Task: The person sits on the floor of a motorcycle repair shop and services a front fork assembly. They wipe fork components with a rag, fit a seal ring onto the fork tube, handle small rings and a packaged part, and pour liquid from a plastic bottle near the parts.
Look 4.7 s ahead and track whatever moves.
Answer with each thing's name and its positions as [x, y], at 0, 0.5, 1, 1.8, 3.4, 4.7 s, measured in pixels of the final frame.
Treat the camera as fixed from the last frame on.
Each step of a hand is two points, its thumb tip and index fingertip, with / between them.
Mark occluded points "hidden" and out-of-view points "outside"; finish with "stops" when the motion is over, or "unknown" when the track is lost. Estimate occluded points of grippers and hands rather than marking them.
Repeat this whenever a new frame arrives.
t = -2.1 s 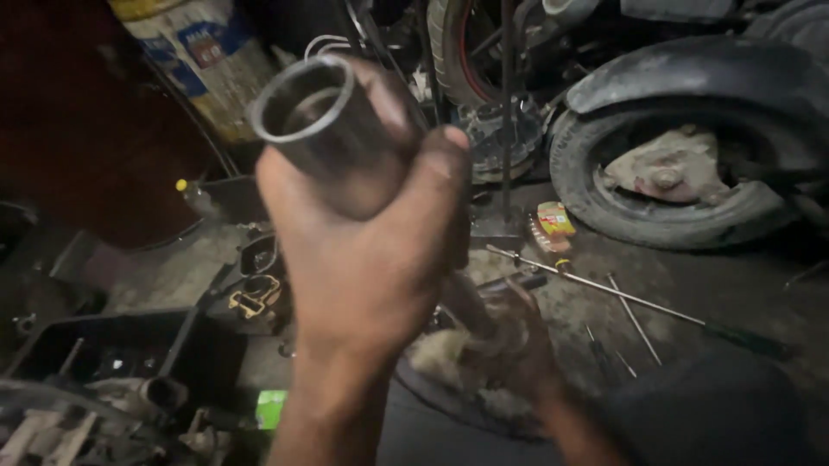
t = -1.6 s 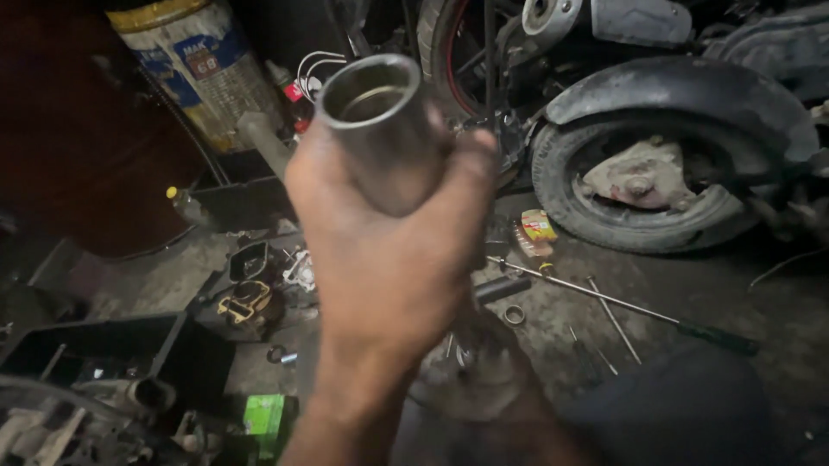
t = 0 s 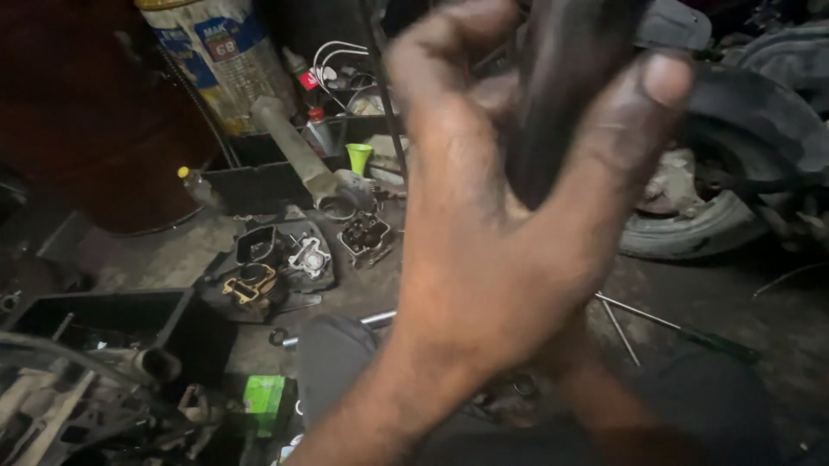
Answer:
fork leg with chrome tube and orange reflector: [531, 233] [459, 271] [429, 274] [534, 335] [725, 341] [659, 347]
dirty brown rag: [524, 374] [582, 358] [637, 342] [507, 379] hidden hidden
left hand: [631, 120]/[521, 63] [523, 232]/[467, 204] [461, 239]/[439, 243] [507, 290]/[491, 288] outside/[258, 465] [414, 393]/[406, 362]
right hand: [440, 239]/[493, 165] [604, 97]/[626, 62] [596, 321]/[604, 307] [489, 372]/[514, 292] [744, 371]/[753, 329] [532, 407]/[512, 387]

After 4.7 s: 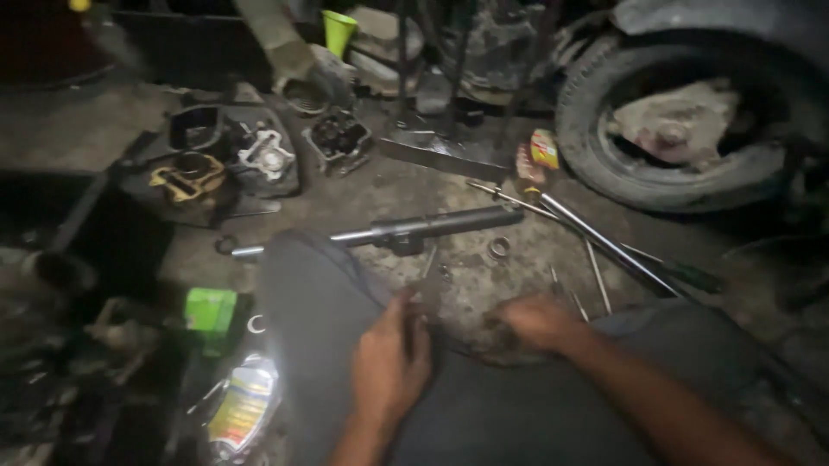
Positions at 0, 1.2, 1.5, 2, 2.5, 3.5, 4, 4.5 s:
dirty brown rag: hidden hidden hidden hidden hidden [504, 302] [517, 325] [541, 334]
left hand: [420, 321]/[412, 288] [417, 357]/[417, 320] [418, 351]/[422, 323] [421, 347]/[419, 322] [423, 348]/[425, 322] [429, 336]/[427, 312] [442, 233]/[419, 239] [374, 218]/[378, 221]
right hand: [513, 338]/[494, 318] [490, 350]/[496, 336] [488, 351]/[495, 338] [502, 356]/[496, 339] [495, 327]/[499, 316] [506, 304]/[508, 297] [534, 313]/[538, 293] [558, 323]/[569, 307]

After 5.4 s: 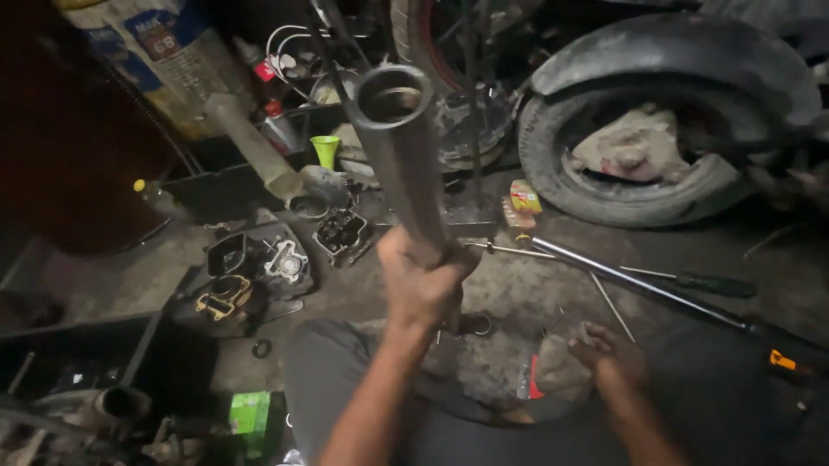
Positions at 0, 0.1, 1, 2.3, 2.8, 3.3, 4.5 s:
fork leg with chrome tube and black housing: [431, 265] [431, 268] [468, 286] [494, 316] [500, 310] [500, 303] [374, 384]
dirty brown rag: [560, 369] [558, 361] [560, 372] [531, 353] [539, 276] [599, 246] [571, 289]
left hand: [472, 251]/[455, 241] [470, 254]/[450, 251] [518, 256]/[499, 246] [537, 288]/[506, 238] [465, 316]/[462, 265] [550, 287]/[500, 247] [301, 405]/[279, 324]
right hand: [574, 344]/[585, 326] [571, 343]/[580, 327] [569, 339]/[566, 329] [477, 344]/[482, 313] [466, 283]/[475, 296] [458, 203]/[489, 165] [553, 287]/[586, 232]

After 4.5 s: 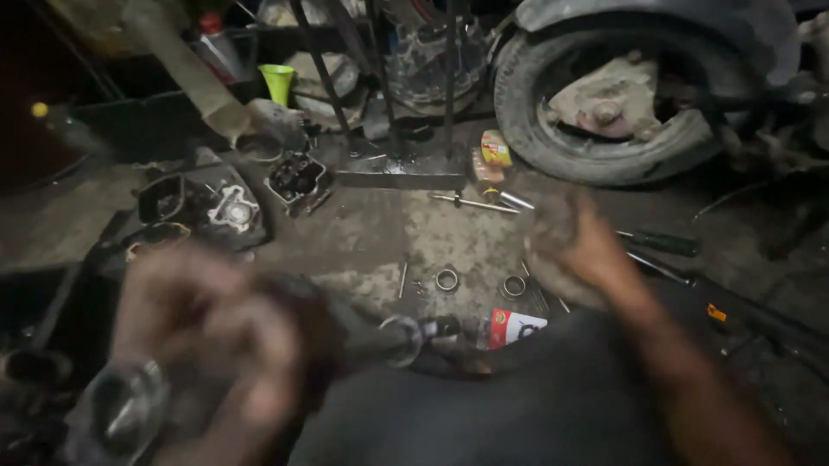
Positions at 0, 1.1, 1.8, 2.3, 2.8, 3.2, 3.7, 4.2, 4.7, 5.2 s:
fork leg with chrome tube and black housing: [356, 347] [357, 367] stops
dirty brown rag: [554, 246] [577, 302] [577, 302] [577, 302] [577, 302] [577, 302] hidden hidden hidden hidden
red and white seal packet: [516, 329] [494, 330] [486, 314] [480, 312] [484, 306] [481, 301] [456, 280] [460, 298] [471, 310] [469, 307]
black fork seal ring: hidden hidden hidden hidden hidden hidden [497, 292] [495, 315] [496, 330] [495, 329]
right hand: [531, 244]/[567, 189] [496, 337]/[497, 309] [498, 318]/[506, 272] [493, 320]/[495, 270] [500, 314]/[506, 262] [497, 308]/[506, 260] [520, 296]/[540, 248] [515, 300]/[507, 277] [523, 315]/[511, 315] [531, 314]/[509, 308]

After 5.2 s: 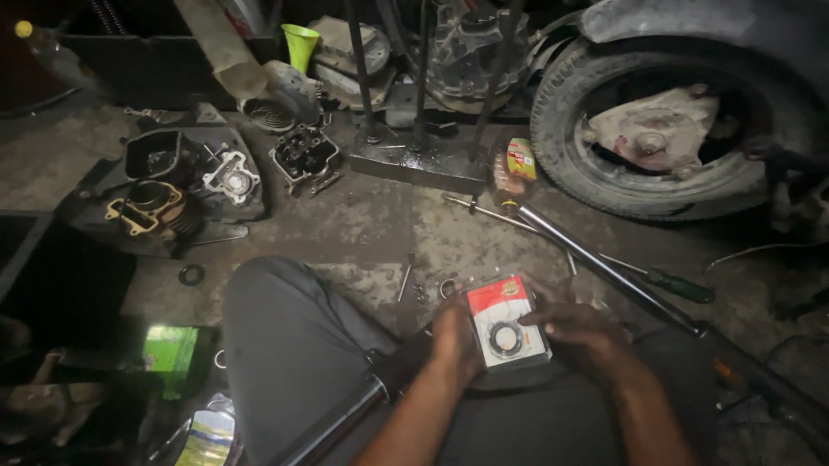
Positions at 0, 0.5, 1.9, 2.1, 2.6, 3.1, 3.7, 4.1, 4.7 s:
dirty brown rag: hidden hidden [573, 318] [567, 315] [542, 327] [526, 339] stops
red and white seal packet: [505, 322] [515, 331] [632, 247] stops
black fork seal ring: [505, 339] [500, 349] [502, 324] [502, 322] [494, 313] [500, 303] stops
left hand: [460, 285]/[489, 282] [469, 288]/[500, 288] [492, 303]/[505, 300] [492, 297]/[504, 301] [541, 322]/[496, 296] [492, 298]/[502, 288] [507, 305]/[501, 271] [503, 294]/[502, 280] [494, 287]/[501, 285]
right hand: [550, 330]/[524, 319] [547, 333]/[521, 319] [564, 327]/[583, 288] [561, 308]/[563, 298] [547, 315]/[527, 289] [586, 295]/[583, 278] [535, 307]/[517, 283] [536, 306]/[509, 289] [526, 322]/[495, 295]

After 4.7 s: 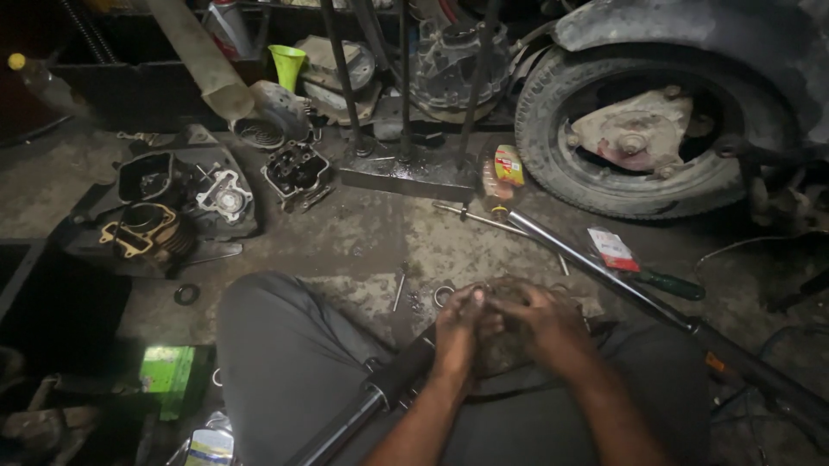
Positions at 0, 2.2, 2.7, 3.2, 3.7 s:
dirty brown rag: [505, 349] hidden hidden [536, 305] [501, 337]
right hand: [514, 327]/[483, 301] [505, 282]/[501, 262] [552, 302]/[565, 275] [543, 304]/[546, 283] [517, 319]/[487, 296]

